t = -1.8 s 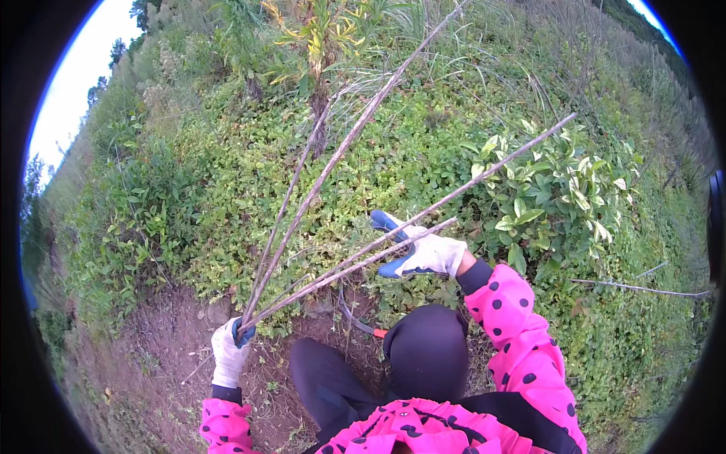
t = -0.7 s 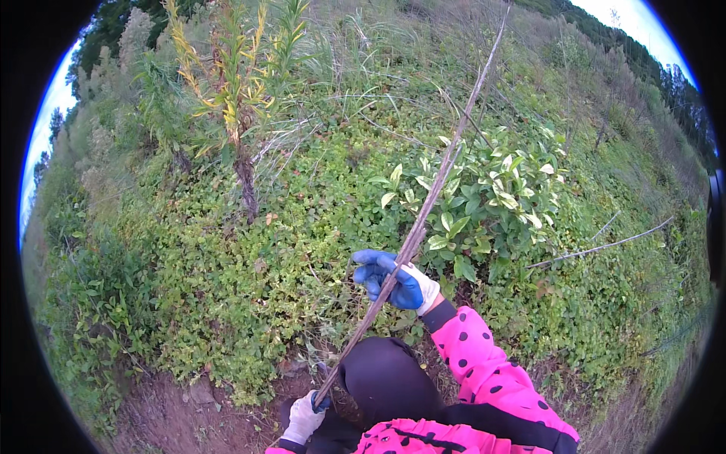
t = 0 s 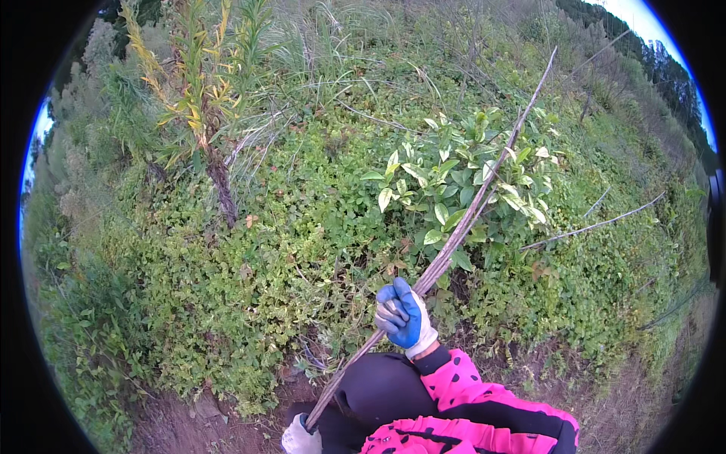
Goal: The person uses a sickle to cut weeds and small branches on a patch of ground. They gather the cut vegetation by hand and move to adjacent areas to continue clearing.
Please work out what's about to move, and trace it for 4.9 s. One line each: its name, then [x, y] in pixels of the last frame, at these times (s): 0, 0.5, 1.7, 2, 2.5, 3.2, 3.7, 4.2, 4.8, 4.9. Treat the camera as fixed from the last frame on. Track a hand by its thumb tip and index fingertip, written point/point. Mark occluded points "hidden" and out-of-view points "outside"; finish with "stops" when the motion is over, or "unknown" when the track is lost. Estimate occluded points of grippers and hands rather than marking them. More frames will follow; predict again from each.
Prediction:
bundle of dry sticks: [429, 278] [372, 347] [319, 407] [229, 352] [263, 317] [292, 308] [294, 322] [252, 325] [312, 323] [337, 309]
long thin dry branch: [596, 226] [596, 226] [596, 226] [596, 226] [596, 226] [590, 229] [593, 319] [477, 205] [388, 210] [398, 220]
left hand: [313, 426]/[303, 414] outside/[299, 449] [326, 433]/[315, 427] [273, 376]/[268, 362] [298, 341]/[295, 331] [322, 332]/[319, 323] [324, 343]/[321, 333] [295, 343]/[289, 328] [309, 375]/[308, 361] [311, 384]/[308, 370]
right hand: [403, 281]/[381, 297] [406, 303]/[387, 320] [413, 299]/[394, 309] [327, 288]/[302, 283] [512, 271]/[540, 259] [541, 241]/[551, 250] [534, 282]/[529, 274] [436, 200]/[408, 194] [358, 231]/[323, 218] [373, 232]/[339, 223]

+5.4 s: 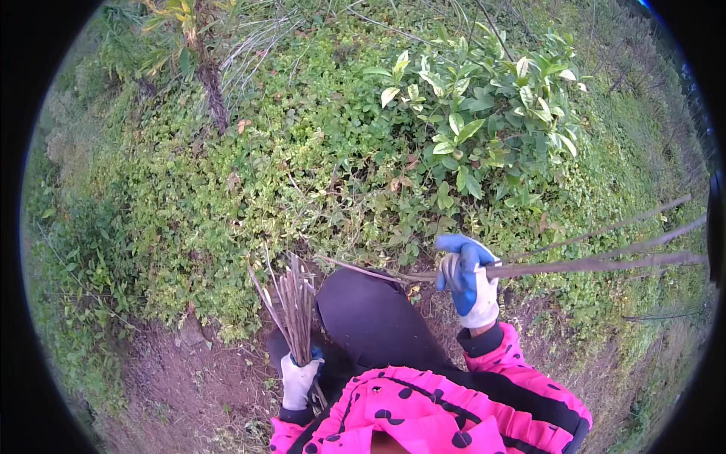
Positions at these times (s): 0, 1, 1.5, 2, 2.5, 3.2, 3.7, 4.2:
bundle of dry sticks: [297, 323] [291, 311] [267, 297] [261, 320] [190, 326] outside [256, 427] hidden
sickle with orange handle: [425, 275] [425, 275] [425, 275] [425, 275] [425, 275] [337, 292] [389, 237] [469, 208]
tangled clump of weeds: hidden hidden hidden hidden hidden hidden [343, 226] [375, 203]
left hand: [314, 355]/[308, 347] [330, 340]/[323, 322] [307, 275]/[294, 252] [313, 298]/[304, 279] [288, 259]/[259, 240] [247, 453]/outside [358, 320]/[356, 298] [338, 218]/[342, 195]
right hand: [468, 246]/[440, 237] [421, 199]/[382, 200] [326, 185]/[313, 189] [353, 175]/[335, 179] [318, 271]/[314, 267] [379, 309]/[349, 290] [413, 265]/[397, 244] [467, 236]/[475, 215]

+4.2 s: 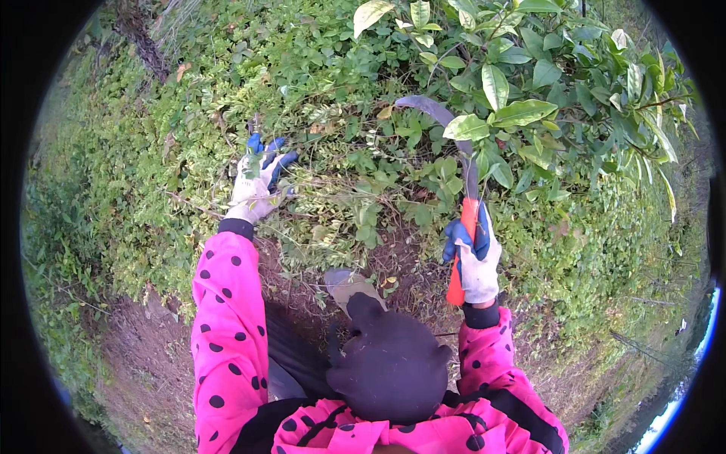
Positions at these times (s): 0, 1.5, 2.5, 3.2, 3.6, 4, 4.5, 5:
sickle with orange handle: [470, 182] [420, 117] [444, 169] [422, 204] [429, 139] [399, 229] [383, 122] [421, 157]
tangled clump of weeds: [323, 182] [356, 115] [346, 130] [360, 137] [360, 134] [302, 222] [344, 174] [347, 165]
left hand: [288, 182]/[294, 152] [298, 105]/[292, 77] [329, 133]/[335, 116] [367, 132]/[381, 99] [340, 121]/[334, 101] [269, 260]/[269, 232] [357, 151]/[355, 99] [340, 151]/[334, 137]
right hand: [463, 231]/[478, 199] [416, 151]/[426, 140] [437, 236]/[449, 207] [424, 268]/[437, 235] [429, 203]/[429, 191] [422, 287]/[422, 249] [405, 183]/[408, 145] [438, 222]/[445, 188]

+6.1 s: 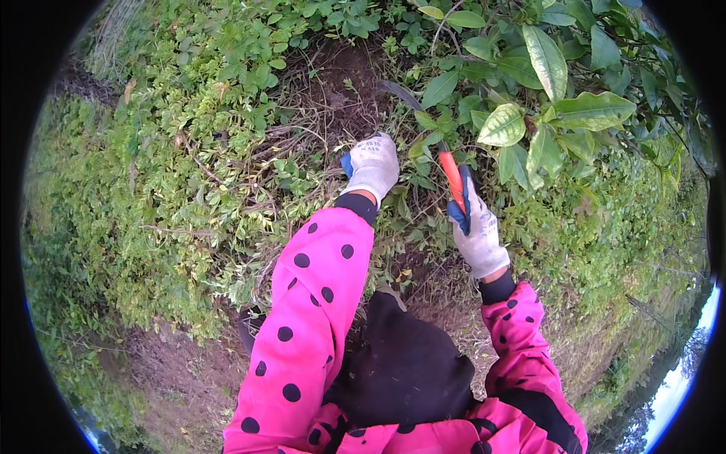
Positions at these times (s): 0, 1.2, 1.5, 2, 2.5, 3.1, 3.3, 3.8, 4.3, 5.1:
sickle with orange handle: [439, 143] [449, 229] [426, 204] [450, 241] [422, 169] [396, 240] [422, 190] [401, 190] [442, 243] [339, 106]
tangled clump of weeds: [318, 187] [285, 228] [291, 226] [224, 248] [220, 220] [252, 237] [249, 251] [255, 237] [245, 263] [254, 196]
left hand: [383, 160]/[378, 146] [372, 226]/[359, 175] [366, 215]/[362, 199] [157, 272]/[145, 256] [310, 168]/[284, 114] [275, 244]/[268, 212] [253, 276]/[239, 239] [335, 195]/[309, 155] [255, 297]/[249, 283] [260, 130]/[252, 84]
right hand: [452, 208]/[468, 171] [445, 286]/[462, 254] [436, 270]/[453, 241] [448, 302]/[466, 270] [418, 243]/[436, 205] [414, 297]/[421, 263] [421, 268]/[434, 232] [418, 251]/[426, 215] [446, 298]/[457, 269] [351, 173]/[372, 129]

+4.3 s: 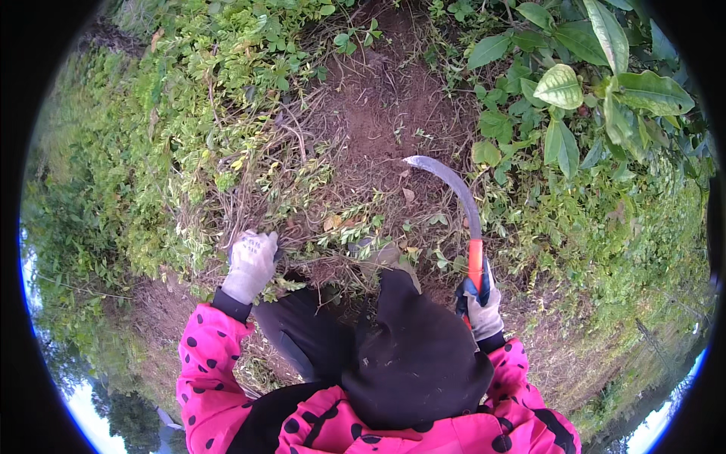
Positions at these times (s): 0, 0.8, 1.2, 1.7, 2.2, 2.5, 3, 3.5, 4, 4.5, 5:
sickle with orange handle: [474, 227] [387, 64] [367, 68] [377, 146] [339, 47] [345, 31] [308, 10] [304, 19] [338, 70] [395, 176] [406, 85]
tangled clump of weeds: [267, 216] [286, 147] [292, 127] [279, 150] [289, 133] [300, 133] [292, 143] [280, 137] [279, 169] [284, 201] [292, 175]
left hand: [272, 251]/[268, 236] [300, 82]/[297, 36] [300, 32]/[301, 14] [280, 96]/[288, 77] [274, 39]/[287, 13] [277, 54]/[278, 54] [273, 118]/[269, 91] [238, 66]/[238, 62] [257, 135]/[258, 125] [239, 199]/[236, 176] [287, 77]/[241, 42]
right hand: [468, 285]/[484, 256] [391, 135]/[420, 91] [366, 144]/[388, 103] [401, 216]/[414, 175] [344, 120]/[364, 85] [361, 110]/[376, 73] [346, 85]/[355, 41] [336, 85]/[348, 50] [371, 141]/[378, 95] [415, 243]/[423, 205] [416, 176]/[434, 130]

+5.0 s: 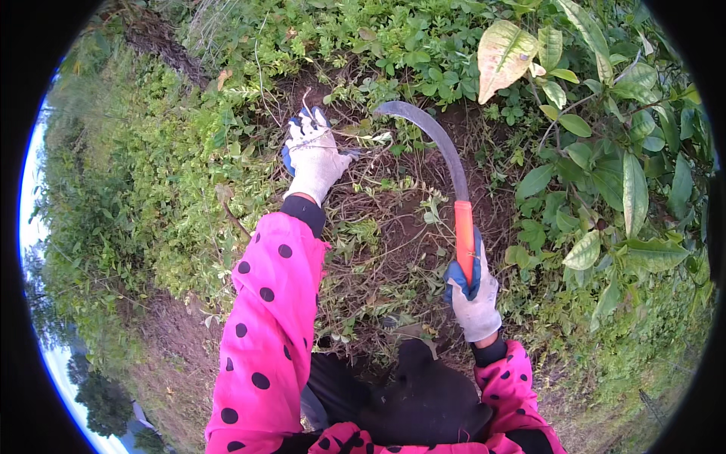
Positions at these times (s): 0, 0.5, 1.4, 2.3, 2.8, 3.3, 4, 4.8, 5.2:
sickle with orange handle: [459, 188] [414, 179] [445, 188] [335, 130] [363, 148] [318, 147] [402, 246] [408, 220] [330, 185]
tangled clump of weeds: [346, 250] [337, 257] [359, 270] [330, 265] [328, 265] [320, 271] [341, 286] [314, 316] [334, 298]
left hand: [353, 156]/[315, 112] [319, 190]/[314, 188] [369, 204]/[358, 193] [308, 163]/[285, 124] [293, 165]/[290, 163] [294, 207]/[283, 188] [346, 192]/[304, 168] [307, 343]/[294, 321] [302, 210]/[272, 170]
right hand: [457, 271]/[478, 232] [446, 244]/[455, 207] [462, 265]/[474, 228] [370, 186]/[376, 149] [396, 205]/[398, 172] [361, 195]/[360, 164] [435, 311]/[440, 271] [433, 286]/[439, 251] [373, 230]/[372, 198]

